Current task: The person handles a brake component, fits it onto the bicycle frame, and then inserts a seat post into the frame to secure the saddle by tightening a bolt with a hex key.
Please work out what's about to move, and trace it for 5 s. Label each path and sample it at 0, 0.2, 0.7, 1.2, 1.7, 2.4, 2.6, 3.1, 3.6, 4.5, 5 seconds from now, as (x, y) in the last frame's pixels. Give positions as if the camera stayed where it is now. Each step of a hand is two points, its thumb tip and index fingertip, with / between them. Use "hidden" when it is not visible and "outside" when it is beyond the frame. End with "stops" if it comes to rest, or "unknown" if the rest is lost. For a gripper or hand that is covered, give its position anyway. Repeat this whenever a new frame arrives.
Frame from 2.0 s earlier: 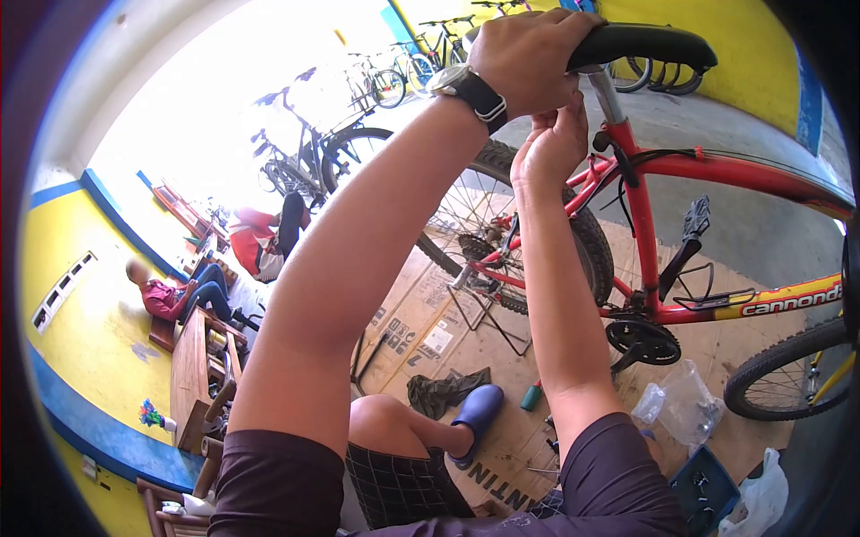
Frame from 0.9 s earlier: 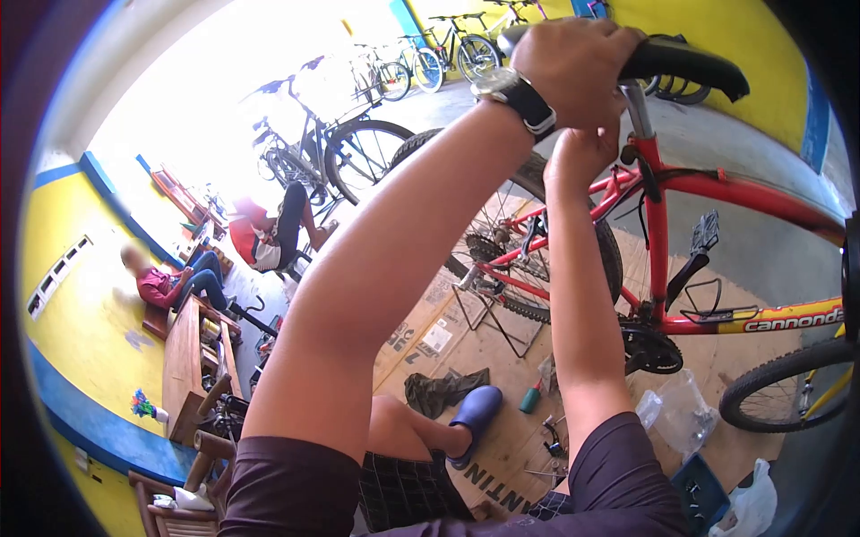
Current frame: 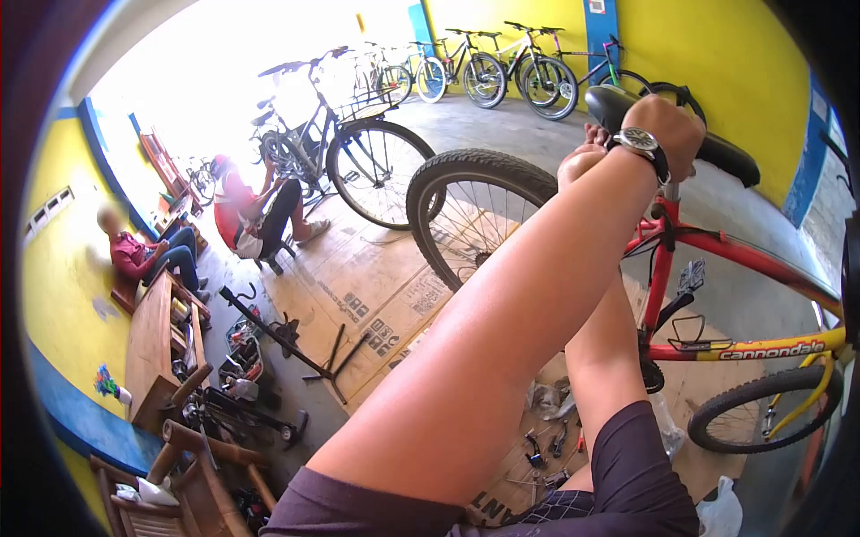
black saddle on silver seat post: (679, 134) (679, 135) (688, 141) (691, 142) stops
right hand: (616, 131)/(606, 117) (618, 138)/(606, 122) (627, 152)/(612, 129) (631, 159)/(612, 131) (652, 169)/(602, 134) (640, 178)/(600, 132) (636, 178)/(600, 131) (637, 174)/(622, 130) (641, 170)/(603, 149) (645, 154)/(642, 145) (652, 161)/(643, 142)

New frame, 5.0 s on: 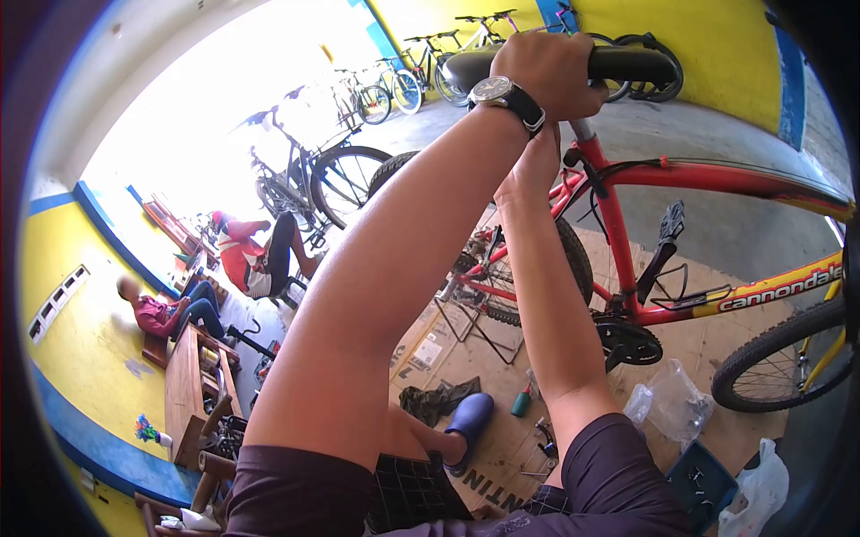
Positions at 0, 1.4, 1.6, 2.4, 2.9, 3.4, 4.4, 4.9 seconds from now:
left hand: (595, 88)/(573, 65) (599, 84)/(575, 59) (600, 83)/(574, 56) (584, 83)/(575, 61) (583, 72)/(578, 60) (590, 75)/(585, 58) (596, 86)/(578, 64) (597, 86)/(580, 63)
right hand: (545, 105)/(535, 91) (541, 112)/(533, 93) (541, 113)/(535, 97) (491, 125)/(486, 112) (488, 131)/(483, 118) (490, 127)/(485, 114) (513, 116)/(486, 109) (518, 103)/(491, 104)

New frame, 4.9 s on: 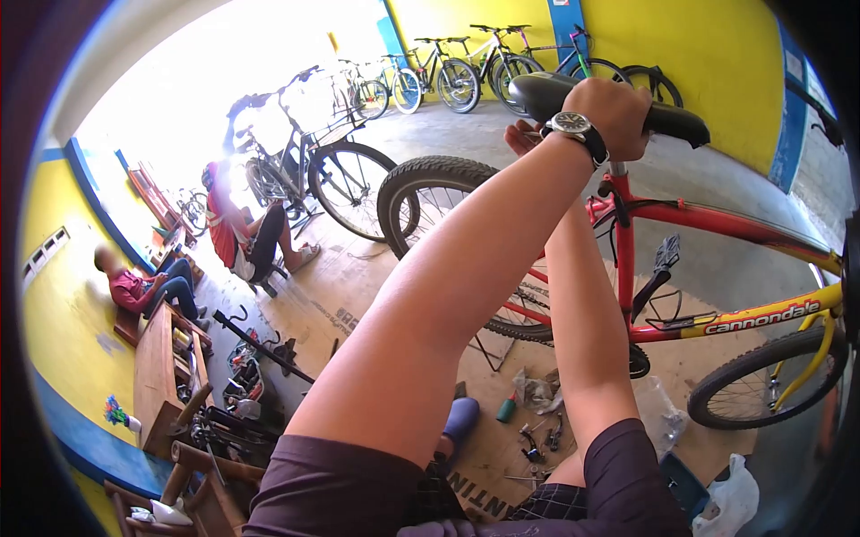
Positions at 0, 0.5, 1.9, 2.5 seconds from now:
L-shaped metal hex key: (532, 132) hidden (716, 169) (755, 221)
left hand: (643, 133)/(631, 110) (633, 132)/(630, 115) (545, 72)/(544, 88) (493, 213)/(491, 208)
right hand: (560, 129)/(534, 125) (549, 149)/(522, 149) (699, 128)/(691, 138) (834, 220)/(818, 218)

